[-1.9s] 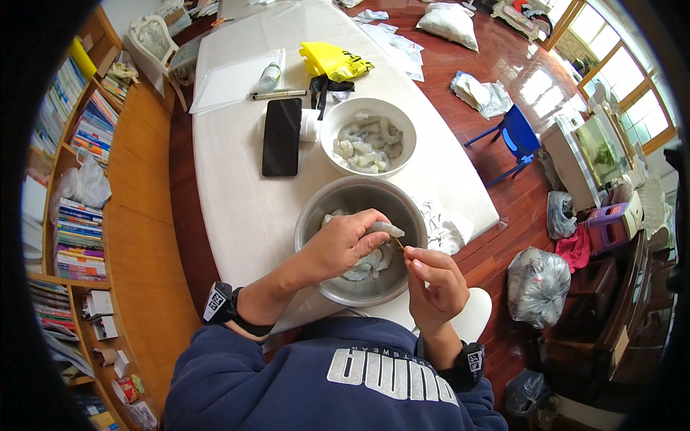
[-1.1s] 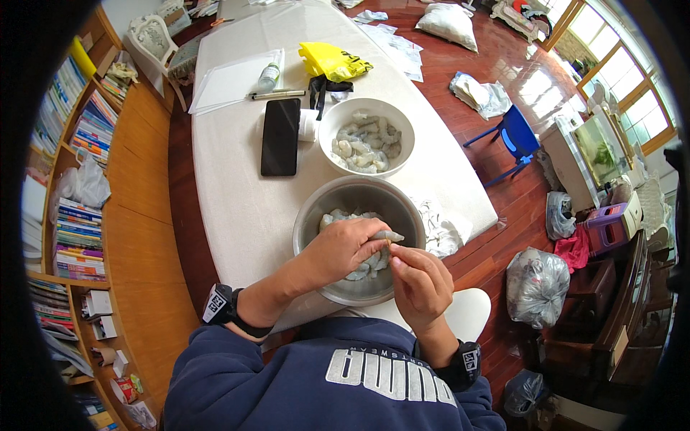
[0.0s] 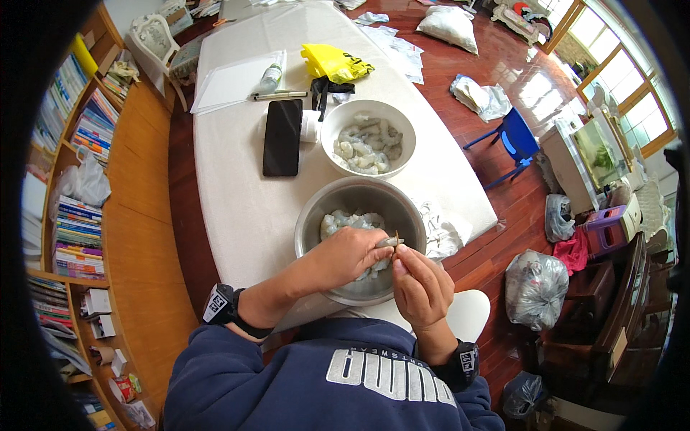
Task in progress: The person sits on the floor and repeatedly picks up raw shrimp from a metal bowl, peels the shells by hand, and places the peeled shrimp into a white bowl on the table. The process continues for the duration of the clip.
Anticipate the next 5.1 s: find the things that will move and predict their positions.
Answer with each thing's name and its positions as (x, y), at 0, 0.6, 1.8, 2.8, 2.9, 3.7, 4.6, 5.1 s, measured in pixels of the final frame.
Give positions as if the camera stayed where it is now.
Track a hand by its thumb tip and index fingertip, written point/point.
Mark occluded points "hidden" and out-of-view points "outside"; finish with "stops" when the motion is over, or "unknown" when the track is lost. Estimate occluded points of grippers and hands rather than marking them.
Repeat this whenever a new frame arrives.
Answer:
wooden toothpick: (397, 240) hidden (416, 246) hidden hidden hidden (463, 232) (467, 236)
raw peeled shrimp: (386, 242) (385, 243) (387, 244) (374, 229) (374, 229) (376, 232) hidden hidden
left hand: (391, 252)/(380, 248) (382, 252)/(380, 243) (384, 255)/(380, 244) (365, 246)/(365, 230) (364, 245)/(365, 229) (366, 241)/(368, 229) (355, 162)/(355, 153) (371, 162)/(371, 153)
right hand: (395, 263)/(398, 262) (391, 260)/(400, 265) (416, 256)/(427, 273) (446, 226)/(452, 228) (445, 229)/(451, 231) (441, 263)/(445, 263) (466, 235)/(469, 237) (475, 243)/(478, 244)

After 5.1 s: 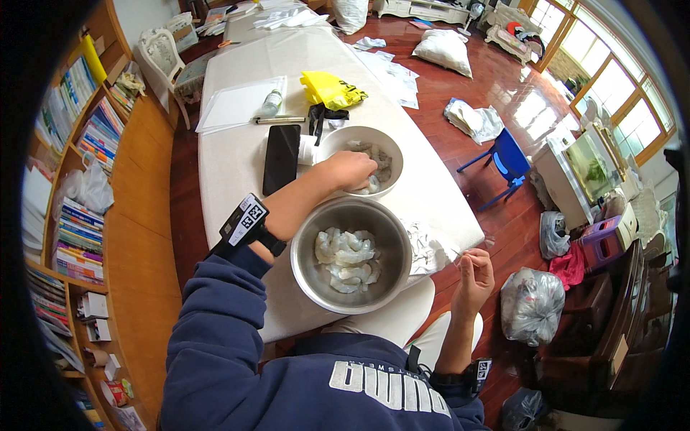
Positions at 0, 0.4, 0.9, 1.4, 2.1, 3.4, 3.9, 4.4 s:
wooden toothpick: (454, 252) (447, 253) (396, 268) (389, 269) (394, 259) hidden hidden hidden
raw peeled shrimp: (372, 181) (369, 187) (379, 249) (383, 257) (386, 258) (385, 263) (367, 249) (367, 250)
left hand: (364, 185)/(364, 176) (362, 193)/(364, 185) (379, 258)/(379, 250) (382, 265)/(383, 252) (379, 268)/(381, 255) (377, 271)/(384, 256) (350, 254)/(351, 253) (354, 255)/(351, 252)
right hand: (462, 259)/(465, 260) (458, 261)/(462, 259) (398, 278)/(412, 276) (387, 276)/(395, 277) (391, 278)/(394, 279) (418, 278)/(424, 279) (452, 256)/(457, 259) (435, 271)/(438, 274)

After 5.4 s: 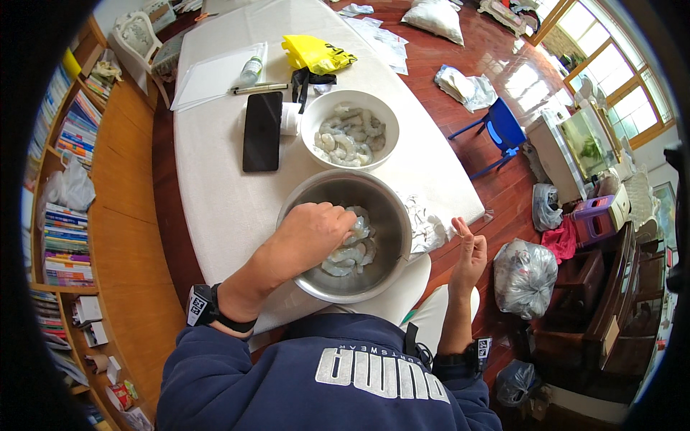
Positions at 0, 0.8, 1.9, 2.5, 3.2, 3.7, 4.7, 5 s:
wooden toothpick: hidden (430, 235) (411, 199) (429, 218) (390, 185) (389, 183) (392, 187) (407, 215)
left hand: (347, 233)/(343, 229) (410, 238)/(416, 223) (400, 185)/(394, 183) (426, 219)/(427, 211) (380, 178)/(371, 175) (376, 176)/(369, 171) (380, 181)/(372, 176) (391, 210)/(388, 201)
right hand: (468, 234)/(462, 243) (437, 236)/(445, 240) (428, 230)/(438, 227) (422, 225)/(427, 219) (436, 224)/(437, 216) (431, 233)/(443, 215) (467, 228)/(478, 208) (441, 235)/(460, 205)

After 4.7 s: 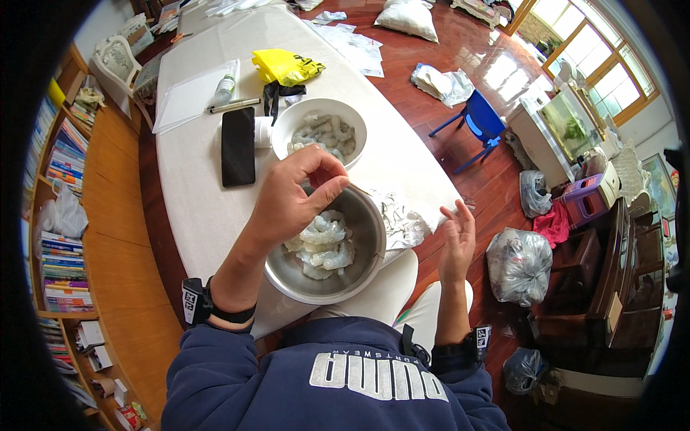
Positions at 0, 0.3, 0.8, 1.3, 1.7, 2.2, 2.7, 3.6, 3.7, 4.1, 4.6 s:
wooden toothpick: (359, 189) (377, 213) (372, 225) (448, 238) (439, 239) (368, 242) (354, 245) (347, 245) (345, 242) (355, 230) (352, 231)
raw peeled shrimp: hidden hidden hidden hidden (348, 129) (326, 215) (337, 231) (342, 242) stops
left hand: (346, 184)/(339, 179) (361, 211)/(356, 202) (348, 211)/(343, 199) (330, 132)/(334, 127) (341, 137)/(346, 131) (331, 225)/(335, 226) (342, 243)/(341, 239) (347, 250)/(336, 258) (345, 250)/(336, 255) (344, 252)/(328, 257) (344, 251)/(330, 252)
right hand: (447, 222)/(458, 201) (418, 231)/(433, 198) (380, 232)/(389, 214) (459, 239)/(467, 234) (450, 239)/(455, 235) (388, 256)/(398, 251) (360, 268)/(378, 268) (346, 263)/(358, 275) (347, 261)/(357, 274) (358, 248)/(367, 262) (354, 252)/(364, 262)

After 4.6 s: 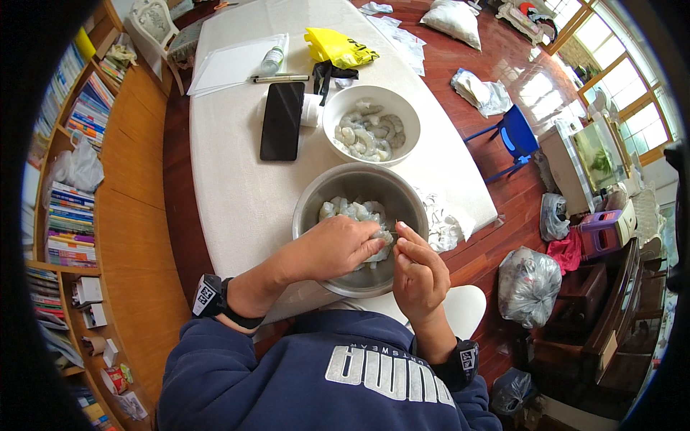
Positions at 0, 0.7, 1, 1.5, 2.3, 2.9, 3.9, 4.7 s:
wooden toothpick: (397, 226) (409, 228) (411, 228) (399, 233) (394, 237) (398, 239) (451, 232) (443, 236)
raw peeled shrimp: (384, 237) (383, 238) (383, 234) (386, 222) (391, 217) (380, 209) (367, 219) hidden
left hand: (382, 245)/(365, 243) (384, 247)/(367, 244) (383, 245)/(368, 239) (374, 234)/(377, 218) (370, 221)/(384, 205) (362, 218)/(372, 198) (354, 234)/(353, 219) (429, 218)/(435, 215)
right hand: (395, 248)/(404, 259) (409, 249)/(416, 262) (412, 248)/(418, 262) (404, 242)/(414, 247) (396, 243)/(405, 246) (402, 247)/(412, 250) (463, 236)/(461, 228) (447, 243)/(449, 241)

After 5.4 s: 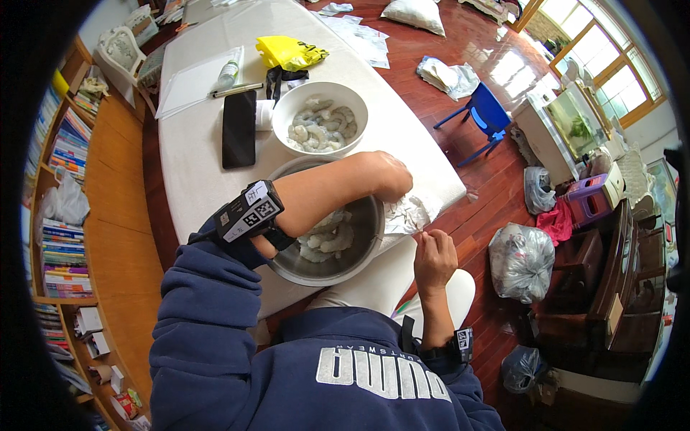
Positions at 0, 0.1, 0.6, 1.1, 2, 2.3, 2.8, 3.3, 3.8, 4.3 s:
wooden toothpick: (415, 228) (416, 229) (404, 219) (387, 229) (414, 226) (425, 218) (431, 210) (412, 224) (416, 226) (423, 227)
left hand: (385, 192)/(391, 193) (384, 192)/(392, 193) (392, 187)/(401, 188) (390, 185)/(394, 187) (410, 219)/(422, 211) (413, 215)/(415, 209) (398, 194)/(406, 183) (392, 189)/(377, 185) (396, 186)/(378, 185) (397, 183)/(381, 182)
right hand: (424, 234)/(425, 239) (425, 236)/(426, 241) (406, 230)/(410, 234) (390, 240)/(397, 247) (413, 242)/(419, 248) (423, 225)/(425, 226) (444, 216)/(443, 218) (424, 225)/(423, 228) (426, 228)/(426, 229) (434, 230)/(433, 228)

